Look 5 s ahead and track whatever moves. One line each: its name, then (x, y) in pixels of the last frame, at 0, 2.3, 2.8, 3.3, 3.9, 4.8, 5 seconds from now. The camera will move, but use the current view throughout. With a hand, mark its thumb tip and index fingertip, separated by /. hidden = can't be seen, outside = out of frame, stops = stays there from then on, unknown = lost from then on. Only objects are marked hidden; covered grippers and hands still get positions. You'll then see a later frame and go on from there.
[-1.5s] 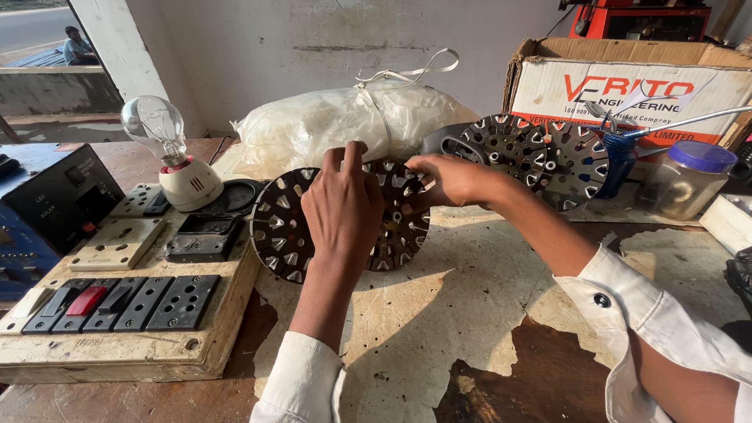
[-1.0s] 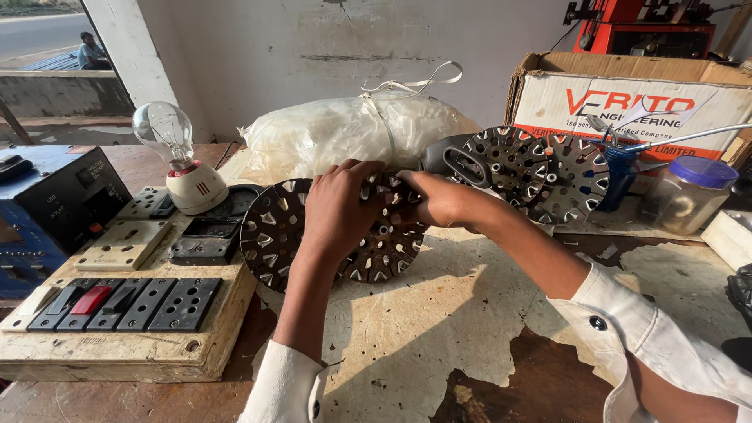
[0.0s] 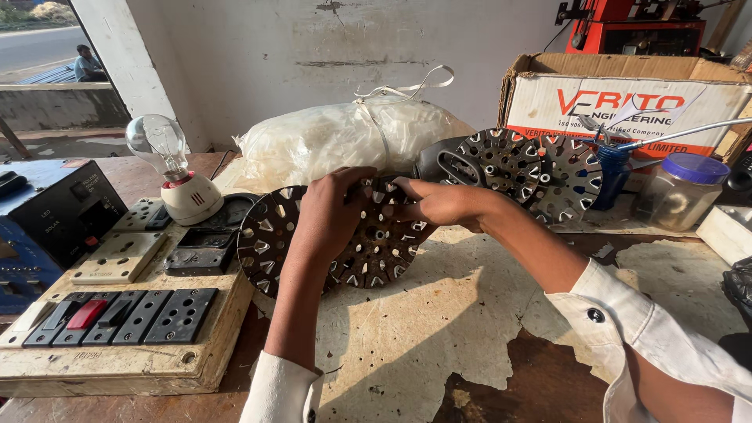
left hand: (364, 192)/(373, 170) (391, 193)/(368, 178) (391, 192)/(366, 178) (392, 192)/(369, 177) (387, 192)/(361, 182) (519, 281)/(527, 241) (490, 244)/(469, 206)

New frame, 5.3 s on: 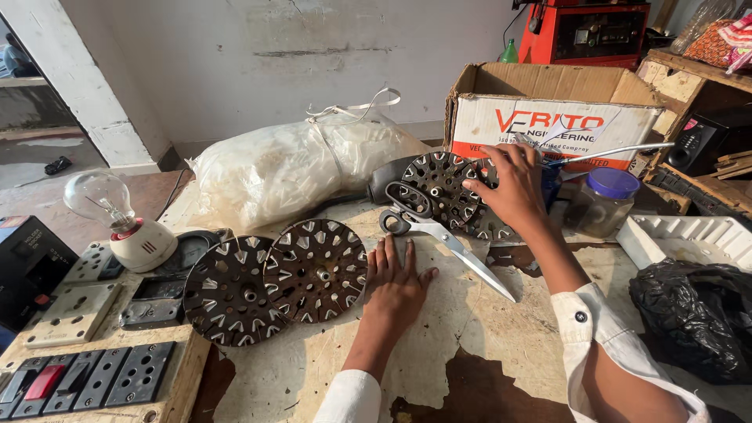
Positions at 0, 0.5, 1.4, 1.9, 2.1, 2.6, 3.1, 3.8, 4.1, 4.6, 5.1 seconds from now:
dark slotted fan stator: (316, 270) (316, 270) (316, 270) (349, 260) (401, 233) (396, 226) stops
small white insulation paper piece: hidden hidden hidden (446, 189) (409, 214) (402, 187) (396, 186) (393, 193) (389, 191) (393, 197) (419, 196)
left hand: (433, 269)/(406, 238) (430, 263)/(407, 237) (408, 197)/(397, 186) (356, 210)/(346, 211) (385, 190)/(378, 198) (373, 193)/(381, 193) (389, 187)/(387, 185) (388, 190)/(390, 186) (384, 190)/(384, 186) (385, 195)/(386, 187) (367, 204)/(390, 195)
right hand: (468, 184)/(485, 149) (509, 158)/(496, 156) (521, 234)/(519, 229) (450, 201)/(468, 197) (404, 224)/(418, 216) (400, 196)/(407, 182) (405, 187)/(408, 183) (399, 207)/(391, 170) (398, 206)/(387, 176) (397, 206)/(395, 188) (416, 194)/(420, 197)

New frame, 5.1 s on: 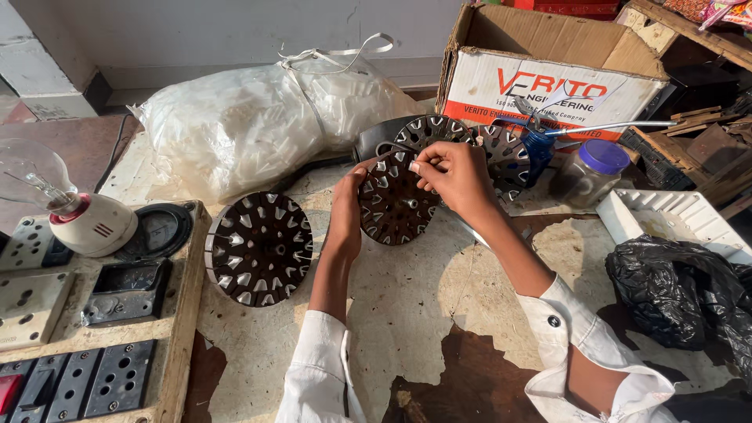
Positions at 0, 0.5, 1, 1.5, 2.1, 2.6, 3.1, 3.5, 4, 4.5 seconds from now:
dark slotted fan stator: (396, 200) (394, 201) (393, 201) (391, 204) (389, 202) (370, 204) (358, 198) stops
shiny slotted fan stator: (435, 139) (435, 139) (435, 139) (435, 139) (435, 139) (435, 139) (435, 139) (435, 139) (473, 166) (503, 181)
grey slotted fan stator: (502, 162) (502, 162) (502, 162) (502, 162) (502, 162) (502, 162) (519, 185) (528, 193) (557, 195) (557, 195)
left hand: (358, 174)/(382, 164) (368, 159)/(387, 156) (364, 162)/(384, 161) (398, 178)/(376, 161) (382, 169)/(371, 161) (335, 170)/(341, 168) (325, 161)/(322, 155) (328, 162)/(331, 154) stops
right hand: (412, 165)/(416, 167) (404, 168)/(410, 168) (394, 169)/(406, 157) (403, 198)/(408, 160) (400, 202)/(405, 164) (463, 146)/(491, 111) (486, 176)/(531, 135) (520, 157)/(556, 155) (465, 146)/(485, 131) (505, 130)/(523, 138)

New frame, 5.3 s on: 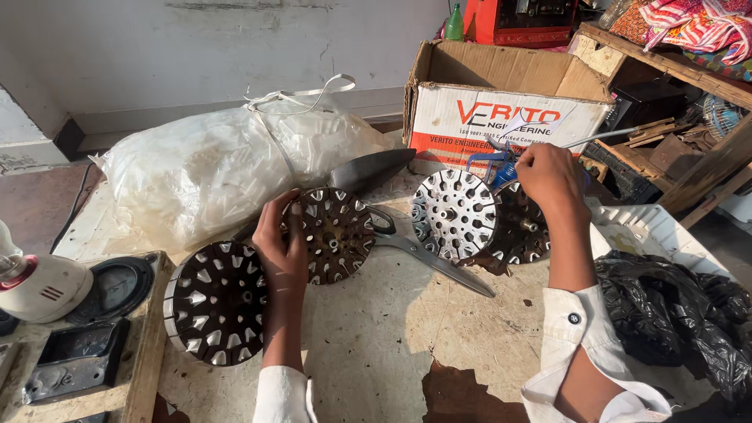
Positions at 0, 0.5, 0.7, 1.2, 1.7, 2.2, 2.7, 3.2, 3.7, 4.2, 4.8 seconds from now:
dark slotted fan stator: (217, 303) (217, 303) (217, 303) (217, 303) (217, 303) (217, 303) (217, 303) (217, 303) (217, 303) (217, 303) (243, 307)
small white insulation paper piece: hidden hidden hidden hidden (372, 190) (337, 192) (320, 203) (329, 212) (335, 211) (322, 203) (296, 234)
left hand: (295, 206)/(296, 191) (300, 206)/(291, 196) (294, 207)/(289, 197) (286, 213)/(291, 191) (296, 204)/(298, 187) (310, 198)/(322, 210) (316, 203)/(320, 198) (307, 202)/(317, 197) (325, 209)/(326, 201) (315, 201)/(307, 205) (216, 228)/(215, 222)
right hand: (522, 164)/(524, 166) (419, 186)/(416, 172) (394, 204)/(378, 192) (365, 195)/(368, 188) (373, 189)/(377, 192) (347, 198)/(344, 194) (334, 217)/(320, 191) (339, 212)/(334, 202) (338, 219)/(334, 215) (328, 222)/(321, 195) (291, 232)/(292, 222)

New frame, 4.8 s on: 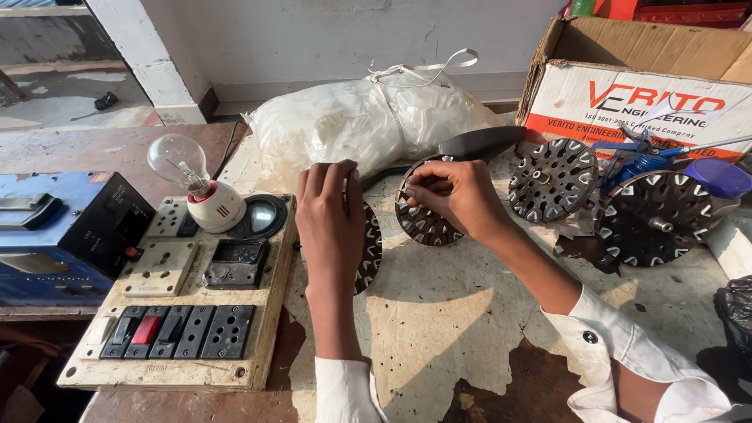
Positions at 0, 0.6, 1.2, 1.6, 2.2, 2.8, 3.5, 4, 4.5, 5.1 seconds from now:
dark slotted fan stator: (362, 247) (350, 240) (356, 235) (357, 237) (357, 235) (362, 215) (356, 218) (355, 220) (345, 220) (345, 220)
shiny slotted fan stator: (552, 181) (552, 181) (552, 181) (552, 181) (552, 181) (565, 198) (623, 230) stops
small white insulation paper piece: (410, 194) (347, 194) hidden hidden hidden hidden hidden hidden hidden hidden
small white insulation paper piece: hidden hidden hidden hidden hidden hidden hidden (472, 162) (421, 162) (398, 167)
left hand: (351, 175)/(350, 170) (316, 186)/(333, 194) (335, 182)/(348, 188) (366, 191)/(353, 188) (358, 186)/(354, 166) (443, 166)/(417, 135) (427, 175)/(421, 152) (423, 176)/(417, 152) (407, 160)/(414, 161) (393, 163)/(375, 131)
right hand: (406, 191)/(408, 182) (345, 194)/(350, 190) (358, 188)/(362, 187) (358, 209)/(354, 176) (365, 216)/(358, 155) (576, 175)/(584, 154) (503, 180)/(503, 173) (475, 150)/(466, 151) (427, 161)/(424, 158) (410, 180)/(394, 150)

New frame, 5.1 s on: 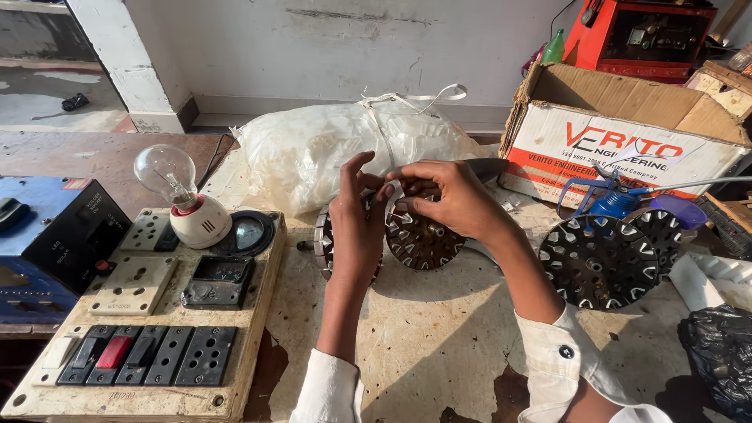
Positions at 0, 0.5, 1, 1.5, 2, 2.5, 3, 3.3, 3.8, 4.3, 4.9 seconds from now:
dark slotted fan stator: (329, 243) (350, 243) (352, 241) (353, 243) (353, 245) (354, 248) (359, 245) (359, 241) (357, 241) (355, 236) (351, 241)
small white insulation paper piece: (392, 192) (343, 209) (347, 198) (344, 198) hidden hidden hidden hidden hidden hidden hidden
small white insulation paper piece: hidden hidden hidden hidden hidden hidden hidden hidden (495, 209) (446, 143) (336, 186)
left hand: (388, 188)/(372, 155) (313, 191)/(327, 186) (327, 191)/(339, 190) (328, 196)/(343, 187) (329, 197)/(343, 188) (350, 200)/(333, 214) (348, 194)/(340, 213) (353, 188)/(331, 200) (347, 188)/(334, 205) (333, 175)/(342, 173) (330, 186)/(330, 179)
right hand: (403, 205)/(389, 175) (345, 208)/(346, 200) (348, 194)/(345, 196) (344, 196)/(347, 195) (341, 199)/(347, 194) (358, 218)/(346, 191) (360, 215)/(345, 188) (417, 151)/(407, 136) (504, 203)/(497, 199) (451, 152)/(452, 142) (348, 198)/(336, 175)

